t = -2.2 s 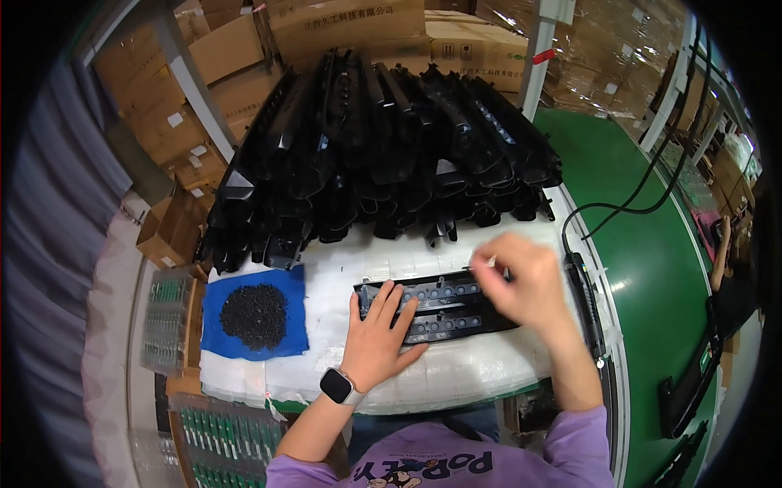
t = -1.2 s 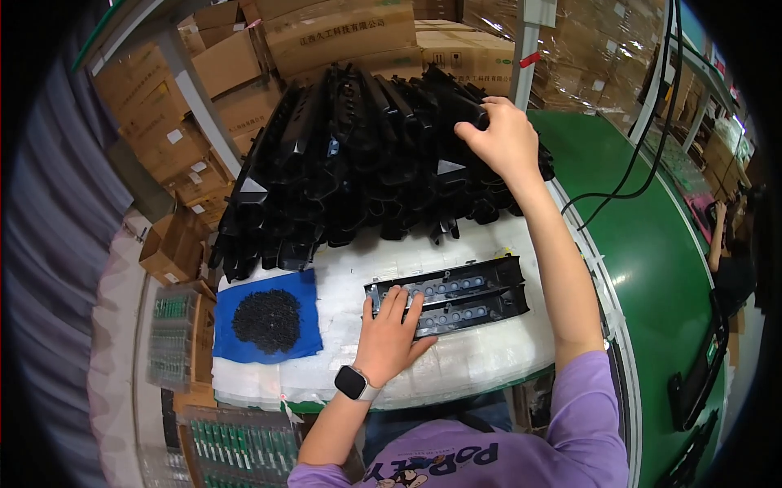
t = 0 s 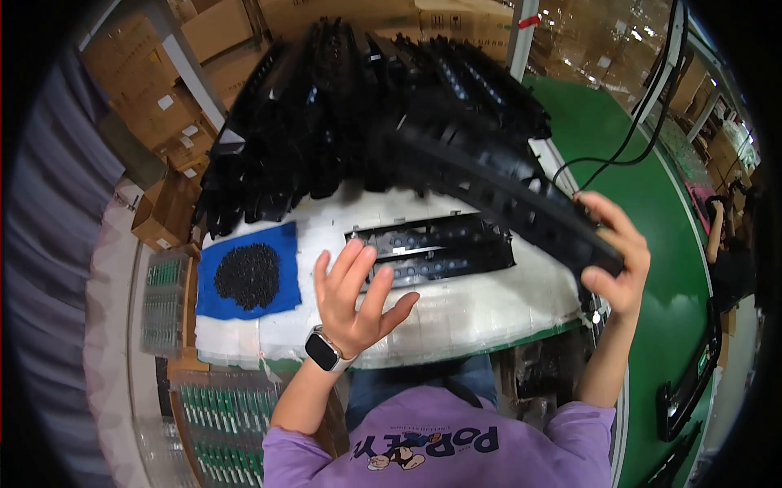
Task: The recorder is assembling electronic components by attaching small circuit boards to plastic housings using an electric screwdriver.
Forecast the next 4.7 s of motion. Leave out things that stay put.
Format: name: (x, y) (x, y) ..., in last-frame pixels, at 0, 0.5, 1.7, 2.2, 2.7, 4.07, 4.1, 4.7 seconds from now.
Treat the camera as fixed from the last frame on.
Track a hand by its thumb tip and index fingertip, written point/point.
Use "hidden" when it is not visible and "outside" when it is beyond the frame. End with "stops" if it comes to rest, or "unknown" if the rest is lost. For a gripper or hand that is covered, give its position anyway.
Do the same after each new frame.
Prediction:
long black plastic housing: (491, 165) (427, 295) (432, 299) (428, 299) (422, 287) stops
long black plastic housing: (503, 201) (431, 327) (420, 336) (421, 336) (418, 337) (429, 315) stops
left hand: (411, 291)/(391, 267) (407, 342)/(403, 320) (392, 346)/(390, 330) (392, 343)/(393, 335) (388, 347)/(387, 335) (388, 350)/(348, 318) (379, 354)/(340, 325) (244, 414)/(224, 410)
right hand: (586, 279)/(586, 233) (517, 336)/(499, 301) (460, 336)/(459, 321) (458, 332)/(461, 325) (455, 327)/(462, 323) (484, 270)/(485, 247) (489, 276)/(488, 256) (363, 367)/(356, 360)

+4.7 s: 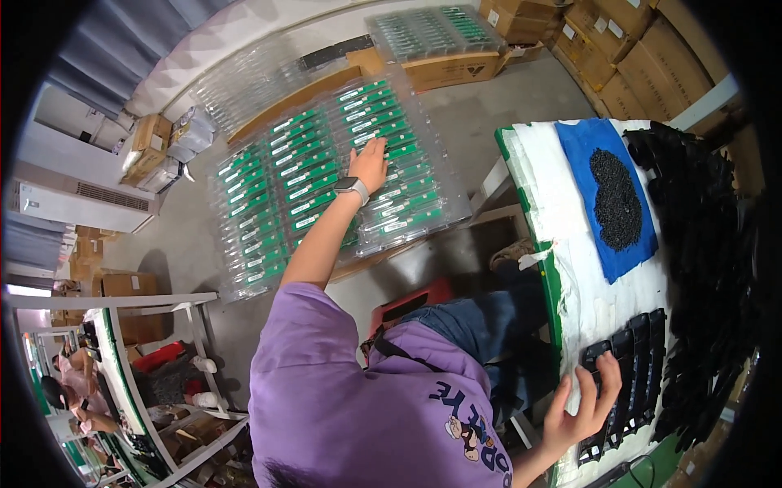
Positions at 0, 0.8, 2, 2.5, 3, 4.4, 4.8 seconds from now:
left hand: (386, 163)/(382, 137) (384, 143)/(382, 127) (376, 116)/(368, 109) (362, 68)/(359, 57) (385, 92)/(382, 82) (408, 117)/(400, 109) (378, 127)/(370, 108)
right hand: (575, 378)/(582, 371) (564, 369)/(569, 366) (405, 485)/(382, 459) (338, 353)/(361, 319) (326, 385)/(335, 342) (484, 417)/(486, 407) (484, 387)/(486, 377)

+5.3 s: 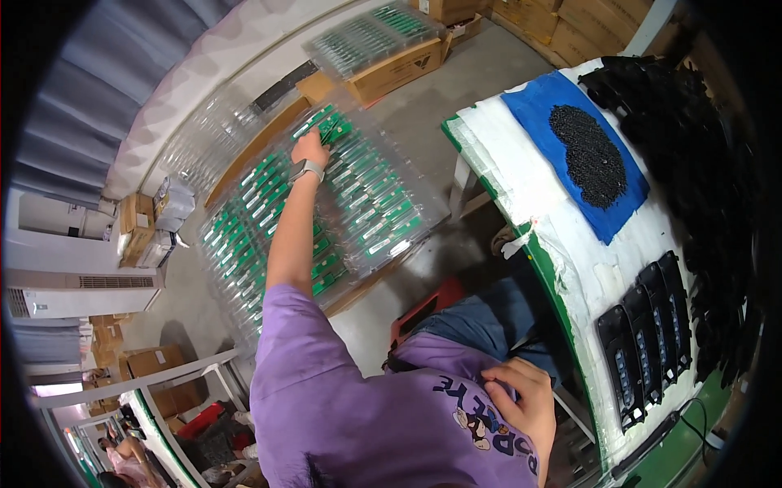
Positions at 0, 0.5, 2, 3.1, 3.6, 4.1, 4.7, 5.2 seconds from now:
green circuit board: hidden (510, 256) (671, 382) (657, 412) (682, 373) (685, 319) (672, 319) (675, 320)
green circuit board: hidden (486, 201) hidden hidden hidden (679, 256) (681, 280) (679, 297)
green circuit board: hidden (506, 195) hidden hidden hidden (694, 251) (683, 277) (685, 283)
green circuit board: hidden (476, 251) hidden hidden hidden (691, 232) (689, 252) (686, 266)
left hand: (331, 148)/(319, 134) (515, 237)/(516, 242) (239, 254)/(247, 255) (234, 146)/(231, 151) (270, 389)/(265, 419) (696, 234)/(694, 262) (689, 277)/(681, 281) (684, 301)/(677, 297)
right hand: (493, 384)/(493, 374) (531, 344)/(539, 335) (657, 399)/(666, 401) (639, 427)/(649, 431) (669, 391)/(674, 391) (686, 334)/(689, 332) (671, 335)/(676, 333) (674, 334)/(679, 332)

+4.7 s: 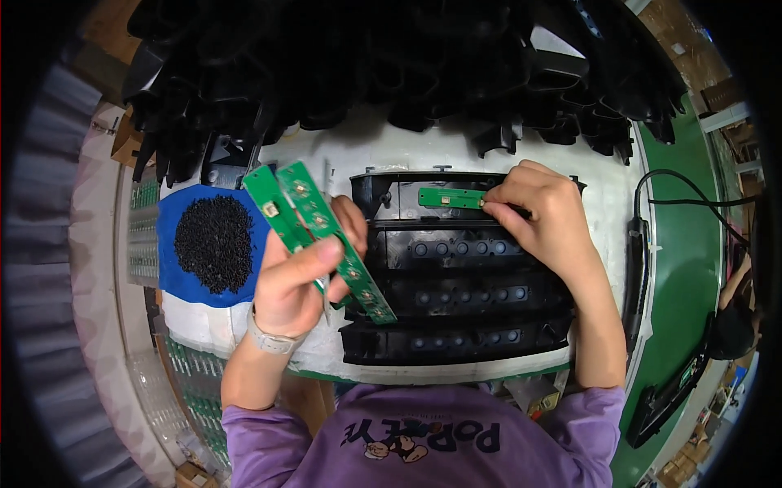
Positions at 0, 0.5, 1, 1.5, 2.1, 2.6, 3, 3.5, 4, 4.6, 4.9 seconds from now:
green circuit board: (338, 244) (368, 252) (373, 247) (374, 235) (368, 286) (470, 241) (462, 241) (464, 239) (472, 230) stops
green circuit board: (326, 250) (346, 238) (338, 241) (341, 237) (341, 246) (327, 230) (328, 227) (335, 239) (367, 249) (470, 224) (467, 302)
green circuit board: (288, 226) (312, 238) (321, 260) (318, 260) (308, 291) (304, 245) (303, 245) (292, 255) (289, 273) (292, 278) (301, 269)
left hand: (326, 244)/(349, 236) (369, 263)/(368, 257) (377, 262)/(368, 256) (379, 252)/(374, 239) (390, 317)/(375, 289) (319, 194)/(353, 193) (310, 200)/(332, 205) (318, 209)/(337, 202) (352, 230)/(356, 214) (339, 236)/(353, 207) (220, 197)/(331, 197)
right hand: (496, 206)/(498, 199) (497, 203)/(499, 195) (497, 201)/(498, 192) (502, 190)/(510, 180) (423, 301)/(413, 286) (498, 255)/(500, 250) (486, 252)/(489, 247) (485, 248)/(499, 251) (425, 279)/(434, 265) (505, 261)/(507, 257) (501, 312)/(505, 309)

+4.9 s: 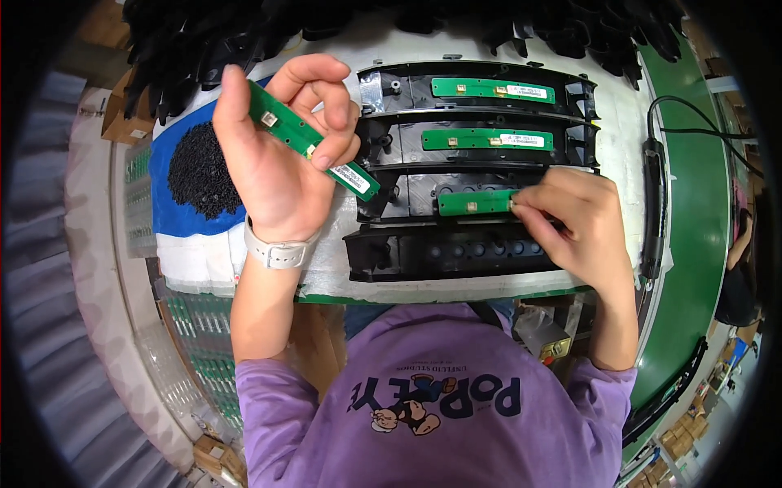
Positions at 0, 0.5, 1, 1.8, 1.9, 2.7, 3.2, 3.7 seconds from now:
green circuit board: (310, 142) (318, 134) (309, 143) (486, 229) (497, 268) (479, 251) (493, 250) (493, 250)
handful of small black screws: hidden hidden hidden hidden (201, 151) (210, 147) (299, 130) (469, 117)
left hand: (224, 70)/(347, 62) (221, 72)/(349, 69) (195, 103)/(273, 112) (192, 130)/(200, 118) (210, 151)/(193, 147) (209, 136)/(213, 142) (297, 113)/(313, 126) (473, 101)/(482, 119)
right hand: (528, 210)/(534, 205) (517, 200)/(532, 202) (432, 186)/(445, 169) (528, 237)/(536, 228) (533, 269)/(541, 260) (506, 255)/(520, 250) (645, 193)/(665, 189) unknown

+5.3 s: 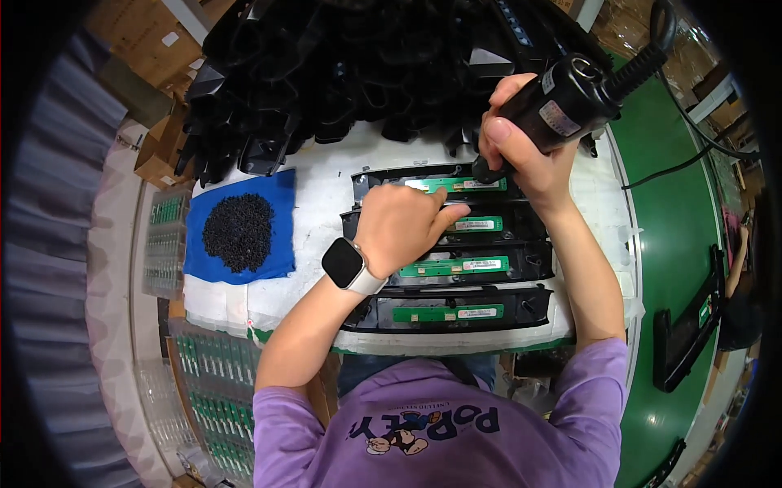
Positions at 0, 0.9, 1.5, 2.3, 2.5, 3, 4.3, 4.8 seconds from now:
black corded electric screwdriver: (544, 116) (586, 151) (599, 136) (544, 118) (533, 112) (438, 84) (591, 82) (612, 88)
handful of small black screws: hidden (464, 198) (445, 223) hidden hidden hidden (386, 187) (392, 186)
left hand: (464, 212)/(436, 203) (459, 210)/(456, 200) (444, 230)/(435, 215) (441, 220)/(439, 198) (439, 214)/(440, 196) (411, 202)/(420, 193) (374, 179)/(389, 177) (385, 176)/(395, 187)
right hand: (487, 122)/(492, 101) (602, 149)/(564, 92) (600, 84)/(566, 66) (503, 120)/(506, 95) (478, 117)/(488, 97) (409, 121)/(425, 107) (571, 79)/(537, 83) (586, 66)/(561, 83)

